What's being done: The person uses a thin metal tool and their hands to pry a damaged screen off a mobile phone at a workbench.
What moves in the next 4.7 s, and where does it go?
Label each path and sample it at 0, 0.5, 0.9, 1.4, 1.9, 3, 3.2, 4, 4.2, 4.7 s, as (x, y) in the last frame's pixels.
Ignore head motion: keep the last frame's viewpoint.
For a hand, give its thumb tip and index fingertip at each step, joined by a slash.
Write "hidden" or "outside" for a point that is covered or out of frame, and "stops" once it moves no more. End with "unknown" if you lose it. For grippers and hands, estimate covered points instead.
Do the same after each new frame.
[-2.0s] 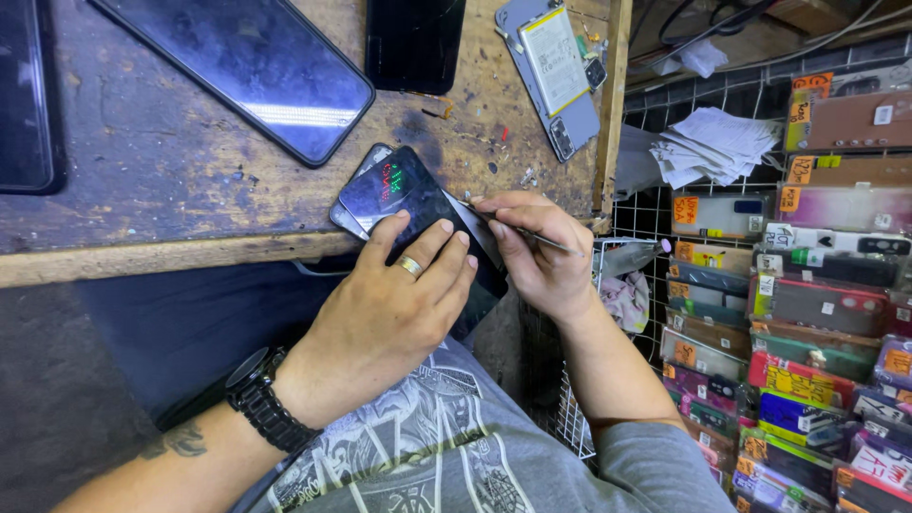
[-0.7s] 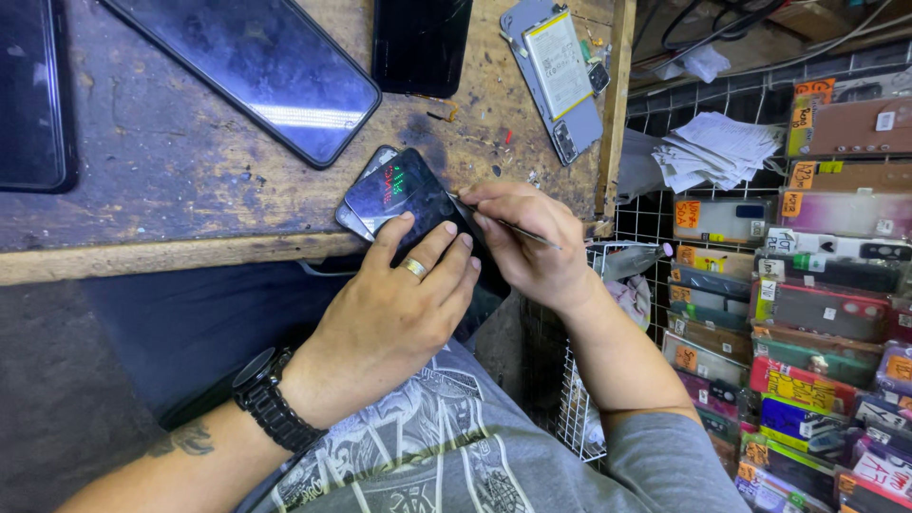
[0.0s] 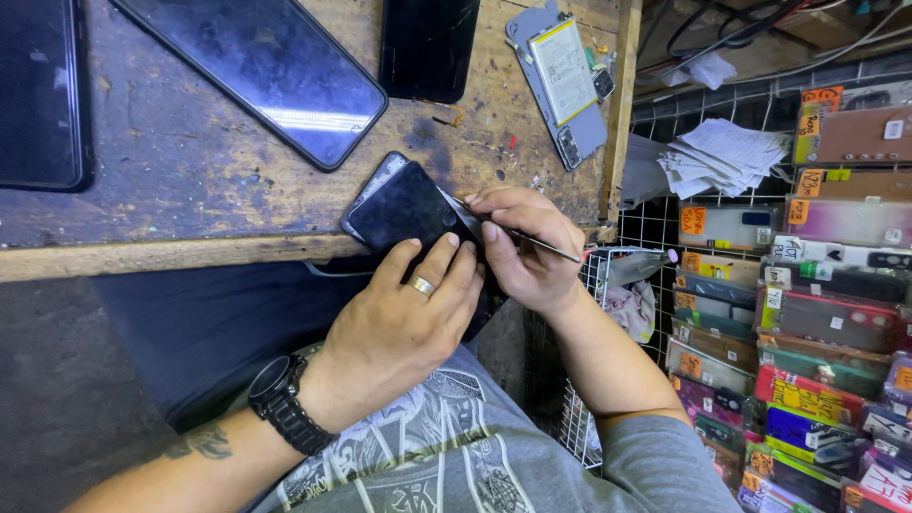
black phone screen panel: (422, 235) (434, 249) (437, 252) (441, 258) (440, 257) (572, 452) (575, 487) (540, 499) (538, 482) (533, 435)
gray phone body frame: (418, 232) (427, 239) (424, 242) (424, 247) (424, 247) (562, 429) (571, 458) hidden hidden hidden
thin metal tweezers: (522, 235) (515, 237) (518, 234) (502, 217) (496, 211) (598, 413) (590, 430) (564, 486) (558, 486) (544, 467)
left hand: (454, 318)/(471, 268) (433, 294)/(452, 242) (432, 296)/(450, 244) (435, 294)/(451, 243) (436, 294)/(450, 243) (560, 464)/(570, 432) (561, 488)/(574, 461) outside/(565, 503) outside/(577, 509) (539, 498)/(553, 488)
right hand: (486, 222)/(498, 213) (481, 221)/(491, 217) (483, 222)/(491, 214) (469, 215)/(479, 202) (467, 209)/(474, 198) (584, 402)/(586, 386) (589, 430)/(588, 407) (537, 474)/(535, 454) (533, 470)/(530, 453) (526, 460)/(523, 447)

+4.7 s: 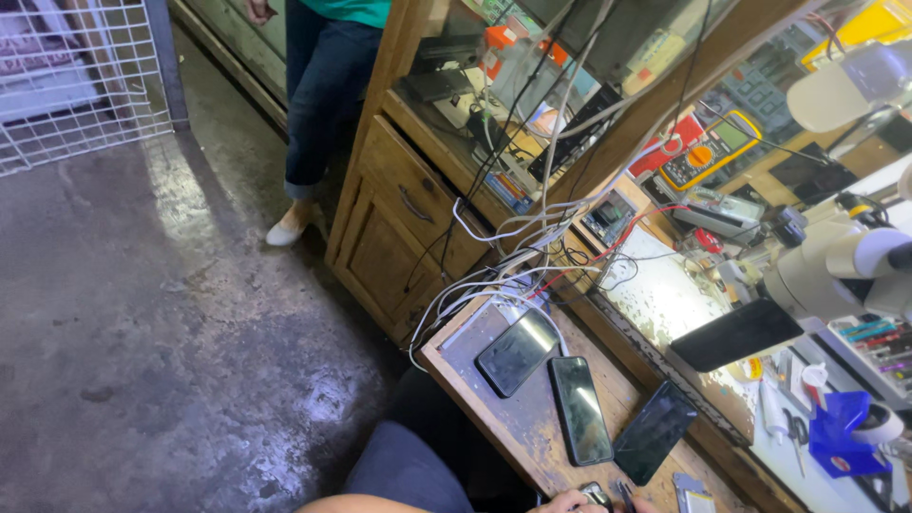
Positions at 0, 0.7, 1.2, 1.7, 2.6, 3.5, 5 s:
black phone screen panel: (580, 439) (541, 344) (520, 306) (516, 293) (521, 268) (509, 288) (506, 282)
gray phone body frame: hidden (539, 329) (525, 287) (517, 276) (518, 256) (507, 256) (519, 250)
thin metal tweezers: (626, 497) (524, 276) (555, 207) (566, 283) (544, 299) (543, 299) (617, 254)
left hand: outside/(629, 511) (520, 358)/(540, 327) (497, 322)/(523, 288) (492, 310)/(524, 272) (528, 260)/(516, 170) (505, 242)/(493, 198) (500, 240)/(494, 186)
right hand: (605, 490)/(600, 478) (524, 291)/(527, 281) (539, 221)/(547, 229) (553, 301)/(548, 263) (522, 311)/(524, 282) (520, 308)/(516, 289) (610, 245)/(592, 222)

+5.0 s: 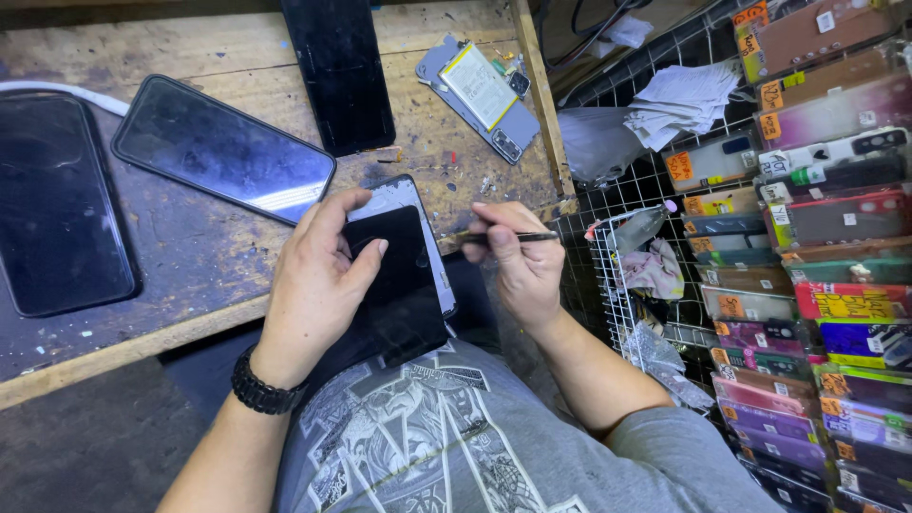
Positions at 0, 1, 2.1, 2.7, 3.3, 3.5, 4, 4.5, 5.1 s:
thin metal tweezers: (506, 237) (473, 255) (476, 251) (475, 241) (478, 245) (472, 242) (474, 244) (482, 243) (473, 239)
right hand: (495, 229)/(477, 210) (453, 247)/(451, 234) (454, 244)/(446, 234) (452, 233)/(449, 225) (455, 239)/(453, 231) (450, 237)/(448, 226) (452, 236)/(450, 227) (458, 240)/(456, 232) (450, 235)/(448, 224)

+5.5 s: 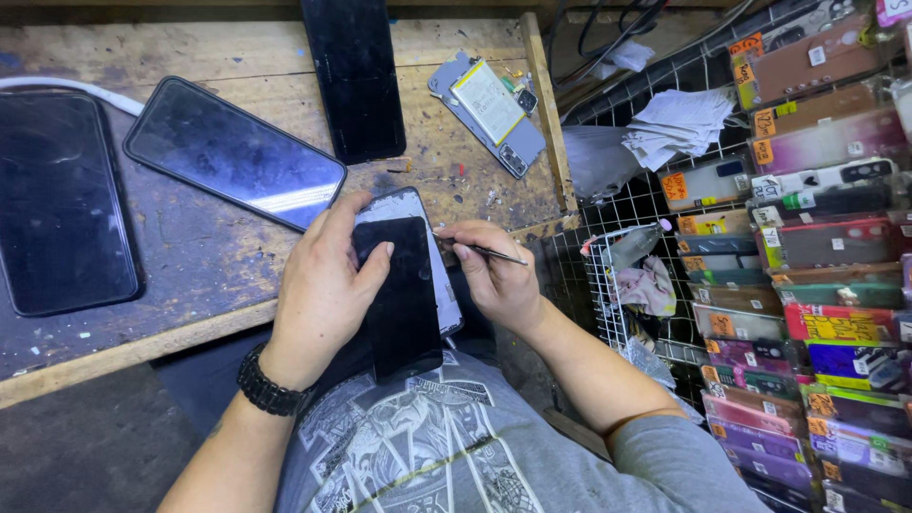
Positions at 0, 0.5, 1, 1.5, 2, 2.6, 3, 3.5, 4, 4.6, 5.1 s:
thin metal tweezers: (482, 249) (480, 252) (469, 247) (473, 246) (469, 245) (472, 244) (466, 240) (471, 242) (483, 231) (454, 235) (447, 241)
right hand: (460, 247)/(459, 237) (456, 243)/(452, 236) (448, 243)/(446, 233) (450, 243)/(445, 230) (447, 238)/(444, 227) (447, 237)/(447, 228) (442, 233)/(443, 223) (446, 238)/(445, 227) (457, 225)/(460, 213) (425, 220)/(427, 208) (424, 215)/(435, 211)

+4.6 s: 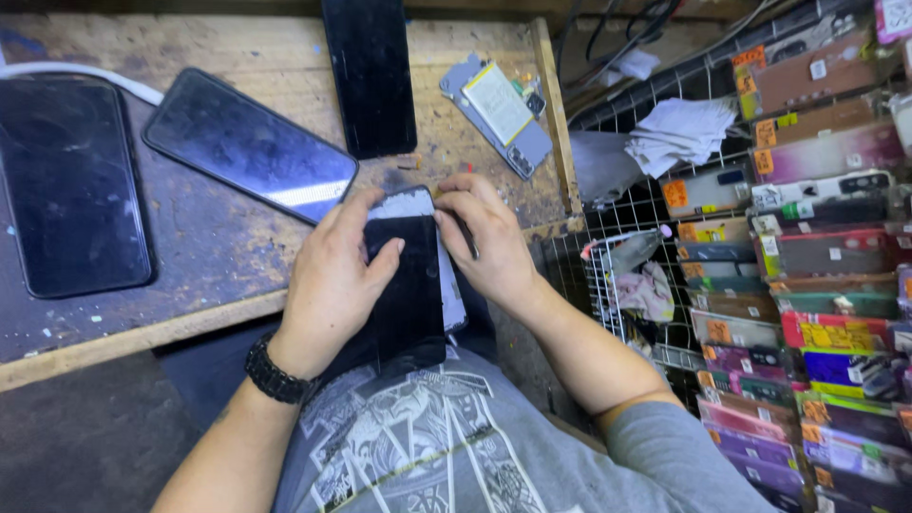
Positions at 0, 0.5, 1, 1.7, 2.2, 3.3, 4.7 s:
thin metal tweezers: (466, 234) (459, 240) (516, 206) (497, 243) (492, 242) (482, 244) (479, 245)
right hand: (438, 218)/(440, 206) (437, 213)/(448, 210) (482, 178)/(491, 189) (469, 243)/(467, 223) (466, 236)/(473, 225) (459, 238)/(467, 227) (459, 238)/(469, 227)

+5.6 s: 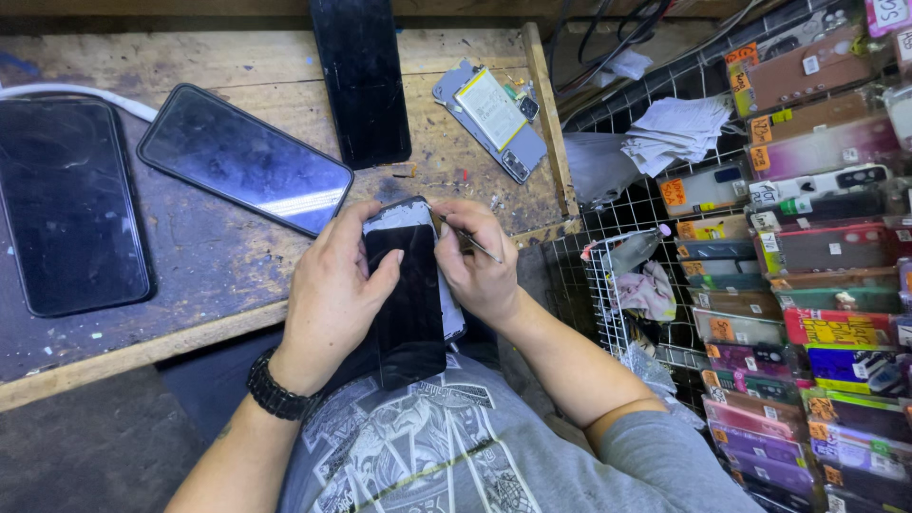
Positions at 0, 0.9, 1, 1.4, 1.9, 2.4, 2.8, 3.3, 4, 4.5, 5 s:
thin metal tweezers: (469, 238) (477, 223) (481, 224) (483, 226) (477, 225) (480, 212) (479, 206) (476, 200) (479, 200) (474, 207) (475, 194)
right hand: (442, 227)/(453, 215) (446, 221)/(452, 207) (449, 225)/(457, 210) (456, 222)/(466, 211) (449, 221)/(460, 210) (450, 214)/(459, 198) (449, 212)/(457, 196) (449, 210)/(456, 194) (451, 211)/(458, 193) (446, 216)/(447, 201) (450, 203)/(455, 188)

